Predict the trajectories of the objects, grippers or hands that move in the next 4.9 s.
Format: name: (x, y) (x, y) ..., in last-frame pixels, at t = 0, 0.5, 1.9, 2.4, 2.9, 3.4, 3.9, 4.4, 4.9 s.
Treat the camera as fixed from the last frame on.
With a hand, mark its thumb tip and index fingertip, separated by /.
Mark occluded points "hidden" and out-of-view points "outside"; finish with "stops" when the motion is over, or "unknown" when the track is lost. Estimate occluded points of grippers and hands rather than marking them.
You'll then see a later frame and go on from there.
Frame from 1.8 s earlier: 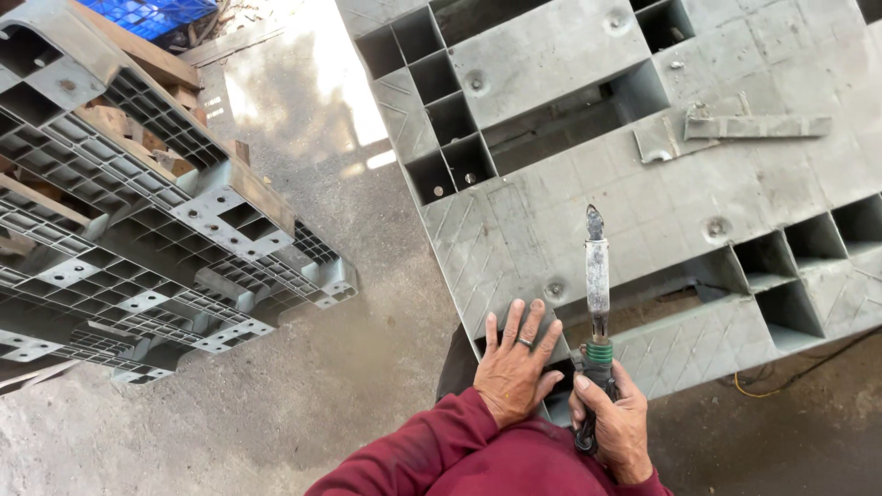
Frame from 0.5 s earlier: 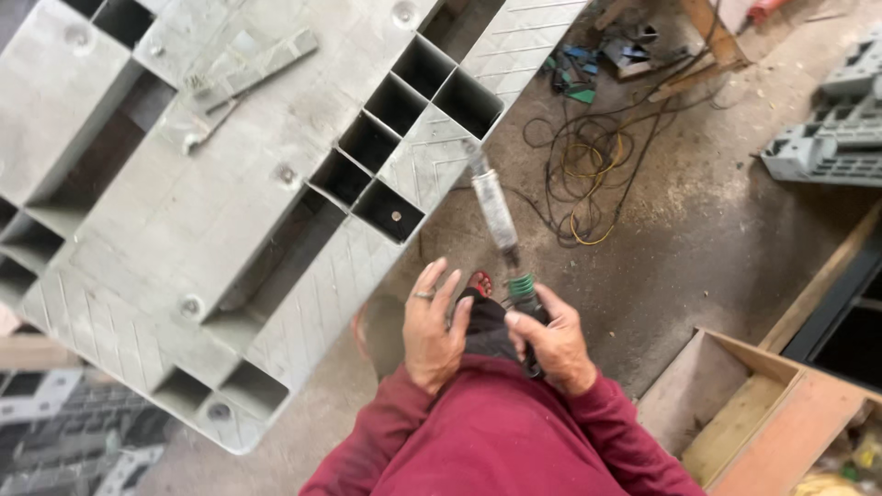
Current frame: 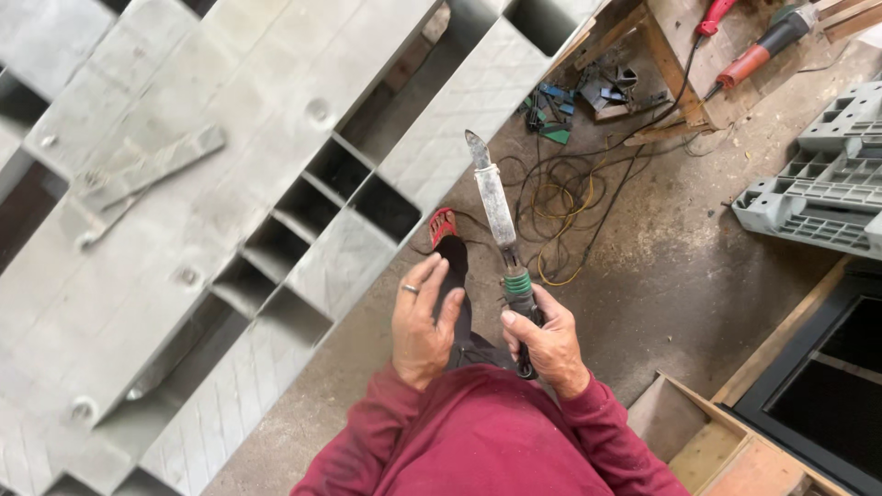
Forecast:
soldering iron with green and black handle: (510, 256) (597, 133) (629, 22) (633, 12) outside outside outside outside outside
left hand: (459, 288)/(444, 257) (495, 33)/(488, 21) (470, 18)/(463, 33) (465, 17)/(464, 42) (454, 20)/(456, 52) stops
right hand: (507, 315)/(508, 290) (619, 177)/(603, 162) (687, 8)/(641, 38) outside/(640, 28) outside outside outside outside outside

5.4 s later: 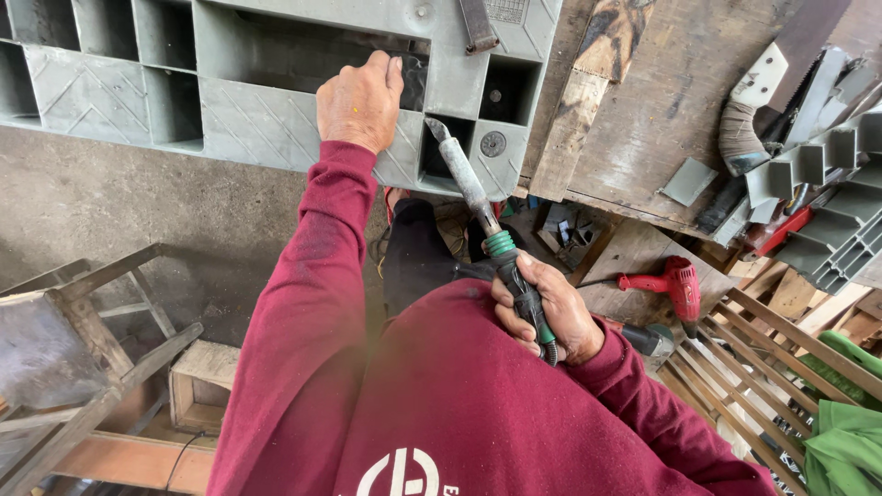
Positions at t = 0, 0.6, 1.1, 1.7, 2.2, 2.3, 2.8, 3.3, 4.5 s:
soldering iron with green and black handle: (496, 238) (490, 237) (505, 234) (507, 225) (508, 224) (508, 224) (513, 215) (520, 215) (518, 229)
right hand: (528, 250)/(513, 299) (516, 247)/(496, 288) (520, 275)/(515, 245) (517, 264)/(522, 216) (518, 259)/(523, 214) (517, 258)/(522, 213) (529, 253)/(532, 202) (526, 263)/(530, 220) (537, 284)/(543, 225)

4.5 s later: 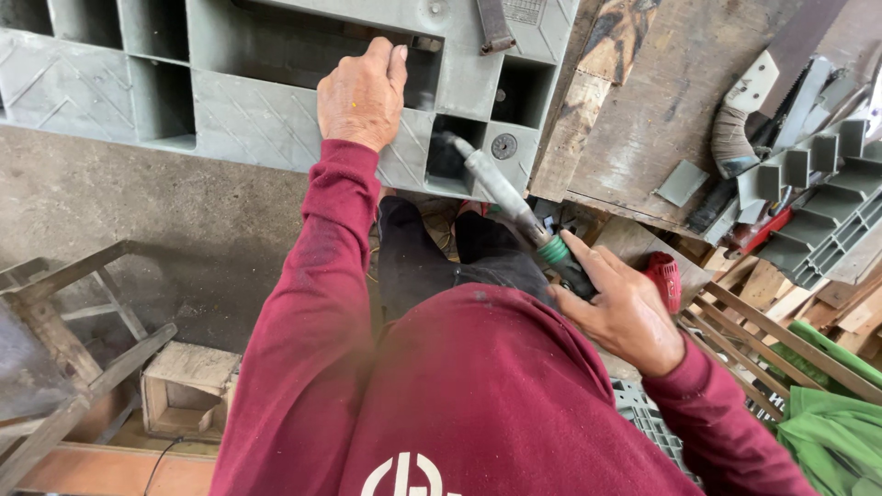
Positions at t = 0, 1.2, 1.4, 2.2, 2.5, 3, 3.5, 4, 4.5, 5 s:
soldering iron with green and black handle: (537, 234) (534, 140) (528, 139) (578, 155) (516, 226) (507, 234) (526, 238) (527, 176) (527, 210) (492, 228)
left hand: (402, 46)/(385, 69) (400, 43)/(384, 68) (400, 43)/(385, 68) (366, 23)/(366, 35) (359, 21)/(365, 31) (365, 28)/(369, 39) (367, 29)/(370, 40) (372, 29)/(369, 45) (392, 51)/(384, 55) (355, 43)/(358, 36)
right hand: (557, 290)/(564, 230) (624, 173)/(568, 128) (618, 173)/(564, 125) (616, 225)/(610, 158) (547, 274)/(544, 237) (545, 255)/(519, 247) (540, 296)/(549, 243) (583, 223)/(553, 180) (544, 276)/(551, 215) (490, 305)/(522, 244)

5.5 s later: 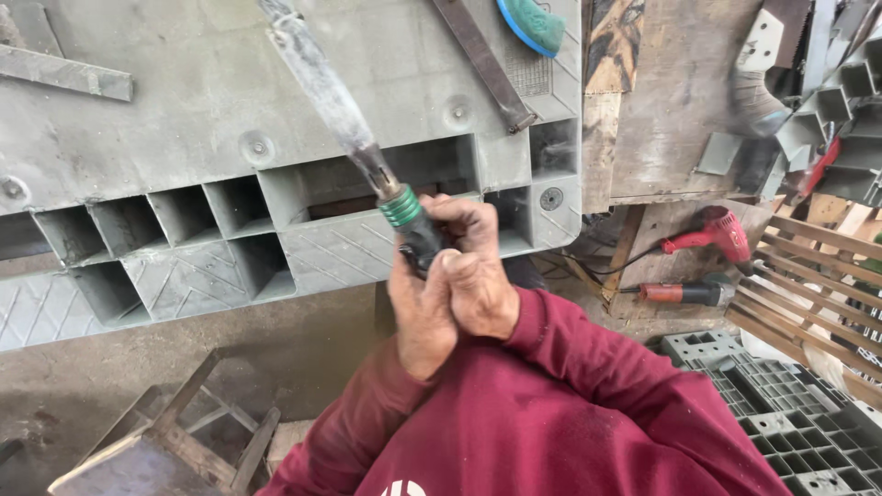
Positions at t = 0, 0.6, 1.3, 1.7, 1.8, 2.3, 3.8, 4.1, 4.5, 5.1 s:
soldering iron with green and black handle: (379, 176) (351, 240) (390, 177) (406, 177) (409, 173) (414, 173) (618, 240) (689, 224) (630, 236) (594, 247)
left hand: (452, 254)/(434, 209) (314, 300)/(299, 268) (365, 205)/(339, 233) (378, 207)/(354, 243) (381, 204)/(357, 240) (388, 206)/(364, 245) (606, 302)/(579, 271) (600, 350)/(560, 314) (482, 406)/(454, 391) (380, 387)/(367, 392)
right hand: (460, 267)/(445, 213) (577, 113)/(584, 90) (580, 110)/(584, 90) (579, 106)/(582, 89) (579, 106)/(582, 89) (579, 107)/(582, 88) (621, 283)/(553, 259) (649, 279)/(622, 263) (637, 273)/(646, 235) (635, 279)/(621, 224)

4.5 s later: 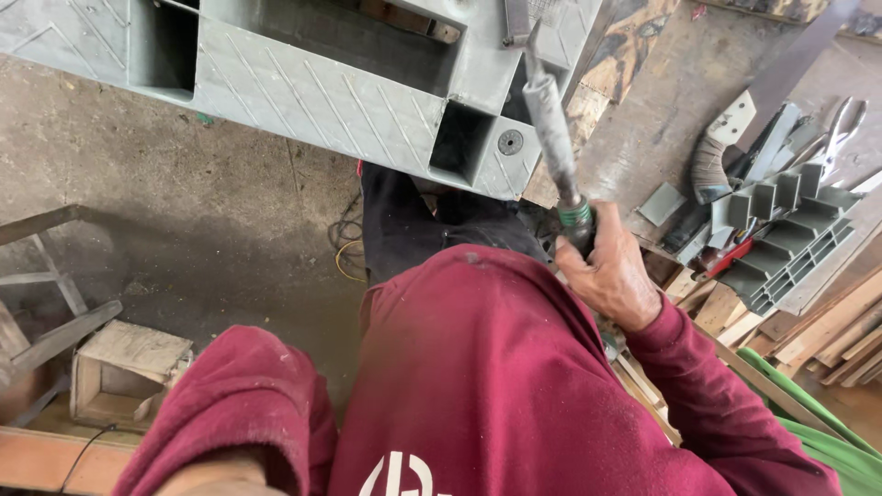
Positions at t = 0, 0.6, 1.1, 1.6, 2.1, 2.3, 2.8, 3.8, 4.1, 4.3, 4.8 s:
soldering iron with green and black handle: (568, 190) (532, 183) (532, 189) (651, 176) (725, 80) (721, 73) (715, 79) stops
large gray plastic pallet: (303, 34) (303, 34) (303, 34) (303, 34) (303, 34) (303, 34) (303, 34) (269, 11) outside outside outside
left hand: (336, 239)/(311, 202) (217, 150)/(194, 136) (391, 160)/(400, 160) (500, 210)/(495, 202) (551, 178)/(557, 169) (543, 178)/(553, 168) (519, 162)/(525, 154) (417, 149)/(378, 140) (333, 158)/(321, 149) (277, 181)/(287, 175) (158, 203)/(198, 192)
right hand: (557, 239)/(581, 205) (554, 238)/(565, 175) (553, 236)/(561, 173) (638, 223)/(675, 179) (701, 106)/(741, 88) (690, 101)/(736, 82) (670, 122)/(721, 97) (569, 54)/(550, 38) (552, 70)/(533, 59) (500, 126)/(488, 111) (374, 213)/(376, 185)

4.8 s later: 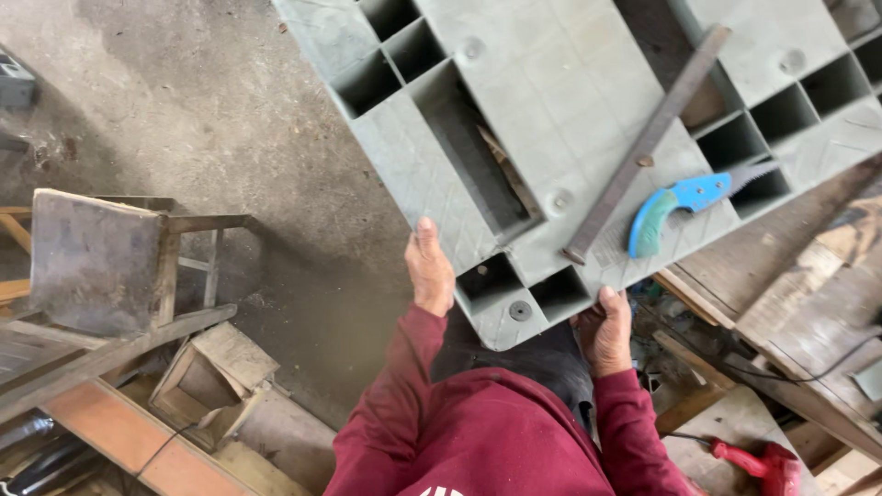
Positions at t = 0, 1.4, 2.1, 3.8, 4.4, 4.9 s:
soldering iron with green and black handle: outside outside outside outside outside (781, 265)
large gray plastic pallet: (579, 96) (542, 3) (528, 31) (539, 37) (548, 37) (548, 37)
left hand: (423, 222)/(436, 225) (288, 80)/(307, 91) (286, 75)/(303, 94) (675, 154)/(680, 107) (841, 189)/(875, 165) (830, 142)/(864, 105)
right hand: (608, 288)/(603, 264) (439, 278)/(446, 279) (437, 277)/(448, 268) (796, 235)/(797, 205) outside (784, 278)/(811, 270)

